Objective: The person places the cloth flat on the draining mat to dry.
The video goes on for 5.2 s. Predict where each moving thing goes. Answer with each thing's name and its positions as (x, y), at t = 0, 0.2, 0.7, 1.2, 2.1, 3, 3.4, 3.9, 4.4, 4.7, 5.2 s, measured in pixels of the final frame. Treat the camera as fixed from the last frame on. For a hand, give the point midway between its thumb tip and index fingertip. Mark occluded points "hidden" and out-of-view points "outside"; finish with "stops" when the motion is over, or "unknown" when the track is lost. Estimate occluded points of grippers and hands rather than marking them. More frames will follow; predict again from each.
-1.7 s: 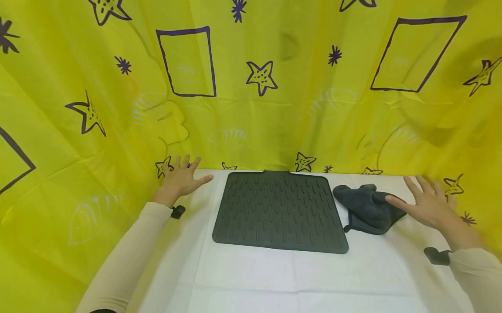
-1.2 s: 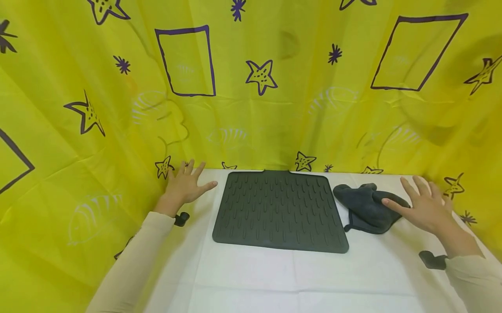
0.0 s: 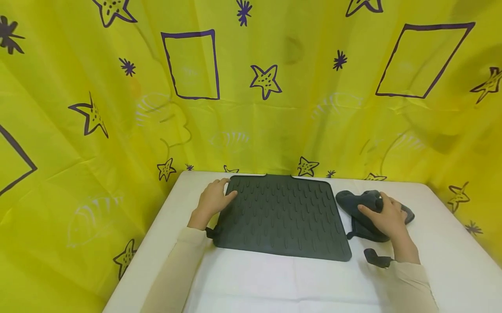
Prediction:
dark gray cloth: (371, 215) (371, 215) (368, 214) (366, 212) (361, 198) (334, 189) (324, 189) (315, 191) (303, 197) (299, 200) (293, 208)
left hand: (236, 187) (236, 188) (230, 197) (231, 198) (226, 200) stops
right hand: (376, 199) (372, 203) (372, 212) (375, 208) (376, 189) (350, 180) (338, 181) (329, 183) (317, 188) (311, 191) (304, 199)

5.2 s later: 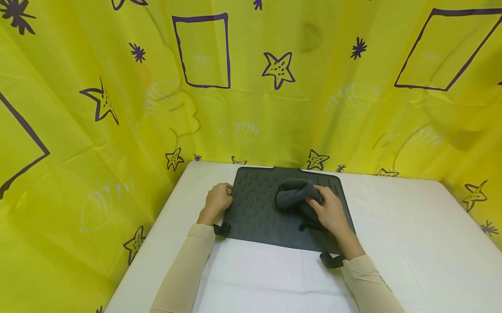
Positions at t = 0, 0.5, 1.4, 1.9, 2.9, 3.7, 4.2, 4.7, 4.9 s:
left hand: (234, 193) (233, 192) (242, 189) (268, 201) (282, 209) (280, 200) (284, 211) (280, 209) (279, 211)
right hand: (314, 193) (307, 202) (310, 202) (331, 215) (331, 213) (334, 204) (340, 205) (342, 209) (341, 217)

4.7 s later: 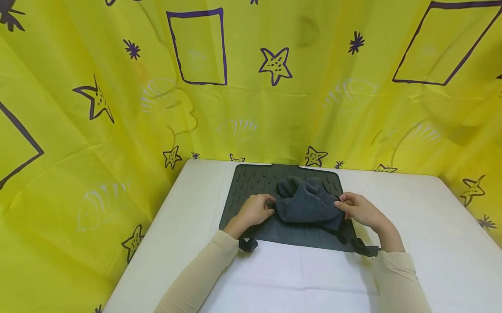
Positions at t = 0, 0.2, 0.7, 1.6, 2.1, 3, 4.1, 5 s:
dark gray cloth: (308, 203) (308, 203) (306, 199) (305, 203) (304, 206) (303, 209) (298, 210) (298, 211)
left hand: (278, 207) (277, 209) (269, 192) (266, 209) (262, 221) (269, 216) (249, 211) (252, 214)
right hand: (340, 205) (339, 214) (339, 214) (341, 223) (342, 222) (340, 217) stops

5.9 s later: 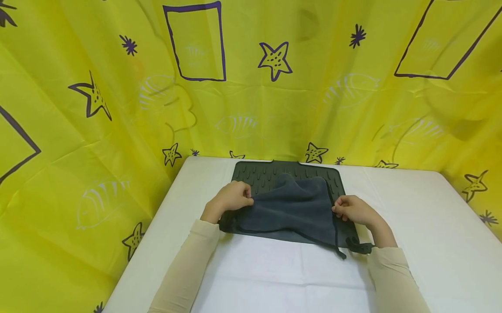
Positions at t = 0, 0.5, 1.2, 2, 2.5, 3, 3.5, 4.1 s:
left hand: (254, 202) (257, 212) (264, 208) (251, 197) (252, 202) (258, 198) (256, 190) (260, 200)
right hand: (338, 211) (337, 212) (333, 210) (336, 205) (335, 210) (332, 198) (337, 199) (336, 208)

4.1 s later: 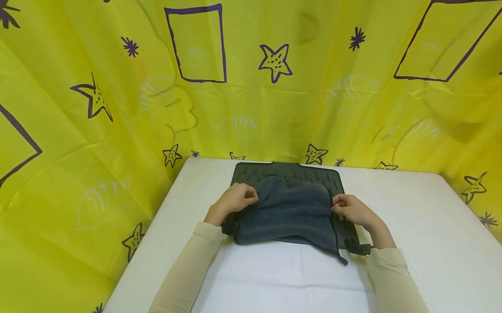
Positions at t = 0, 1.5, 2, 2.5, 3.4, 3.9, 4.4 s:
dark gray cloth: (289, 212) (288, 212) (288, 213) (287, 213) (286, 212) (286, 206) (287, 201)
left hand: (260, 201) (255, 193) (254, 189) (253, 192) (249, 187) (248, 179) (248, 172)
right hand: (336, 209) (332, 196) (335, 203) (334, 206) (330, 206) (332, 196) (334, 186)

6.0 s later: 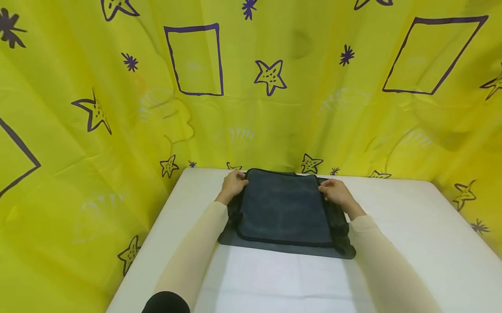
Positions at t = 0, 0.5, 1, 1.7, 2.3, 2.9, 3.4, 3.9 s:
left hand: (250, 179) (249, 187) (250, 219) (247, 218) (245, 222) (250, 218) stops
right hand: (325, 188) (330, 203) (332, 226) (339, 230) (337, 234) (327, 233) stops

